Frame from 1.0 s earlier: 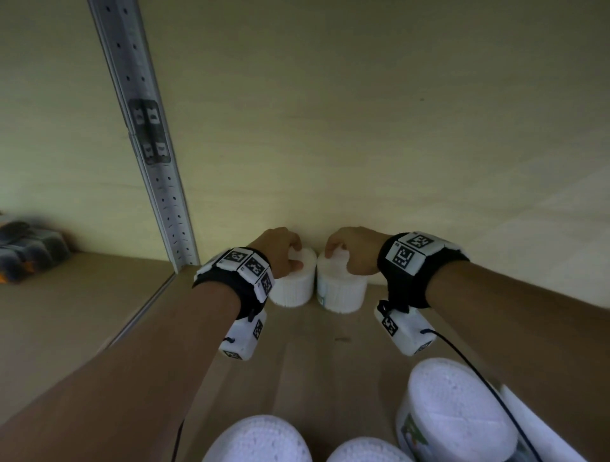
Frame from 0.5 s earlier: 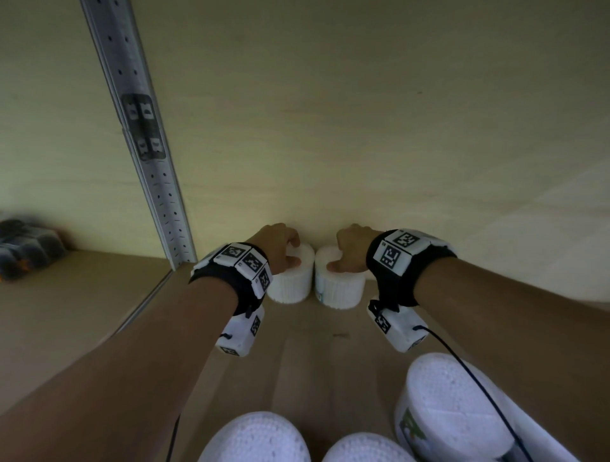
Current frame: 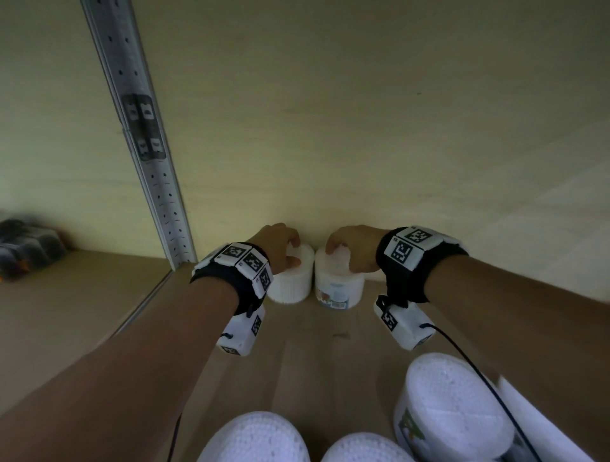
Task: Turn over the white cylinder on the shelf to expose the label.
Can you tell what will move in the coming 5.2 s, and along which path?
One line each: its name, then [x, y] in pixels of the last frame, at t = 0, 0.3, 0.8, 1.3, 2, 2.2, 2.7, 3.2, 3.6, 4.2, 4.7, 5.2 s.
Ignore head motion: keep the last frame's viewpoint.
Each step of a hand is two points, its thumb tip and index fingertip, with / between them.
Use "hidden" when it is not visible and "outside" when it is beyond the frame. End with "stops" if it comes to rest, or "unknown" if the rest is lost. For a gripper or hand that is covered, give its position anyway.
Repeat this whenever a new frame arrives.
white cylindrical container with colorful label: [292, 279] [291, 279] [291, 279] [291, 278] [290, 277] [290, 276] [293, 279] [290, 278] [295, 278] [290, 280] [292, 279] [289, 302]
white cylindrical container with colorful label: [338, 281] [339, 280] [339, 281] [338, 280] [339, 281] [339, 280] [339, 281] [339, 281] [339, 281] [339, 281] [340, 280] [340, 308]
left hand: [298, 258]/[296, 243] [298, 258]/[295, 244] [298, 258]/[296, 244] [298, 258]/[297, 244] [279, 251]/[309, 250] [277, 254]/[305, 246] [307, 257]/[295, 243] [280, 259]/[311, 252] [308, 256]/[290, 242] [274, 258]/[308, 254] [295, 259]/[304, 247] [297, 286]/[304, 269]
right hand: [351, 260]/[328, 249] [337, 254]/[336, 244] [333, 267]/[344, 257] [345, 264]/[331, 245] [345, 262]/[333, 244] [344, 266]/[331, 245] [345, 267]/[332, 247] [345, 268]/[332, 247] [344, 264]/[333, 246] [345, 265]/[334, 247] [345, 264]/[334, 248] [342, 279]/[341, 272]

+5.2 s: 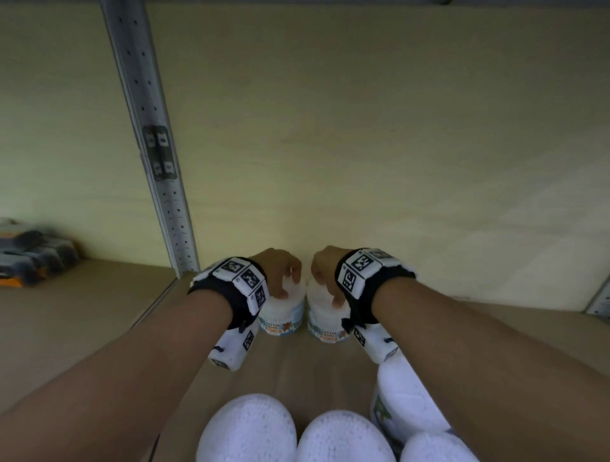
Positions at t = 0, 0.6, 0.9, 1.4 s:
white cylindrical container with colorful label: [282, 307] [272, 351] [272, 372] [274, 382]
white cylindrical container with colorful label: [327, 312] [327, 359] [329, 369] [335, 379]
left hand: [289, 292]/[297, 278] [278, 341]/[286, 318] [275, 363]/[286, 338] [279, 364]/[292, 337]
right hand: [330, 287]/[328, 281] [332, 340]/[323, 323] [340, 368]/[328, 347] [338, 384]/[331, 350]

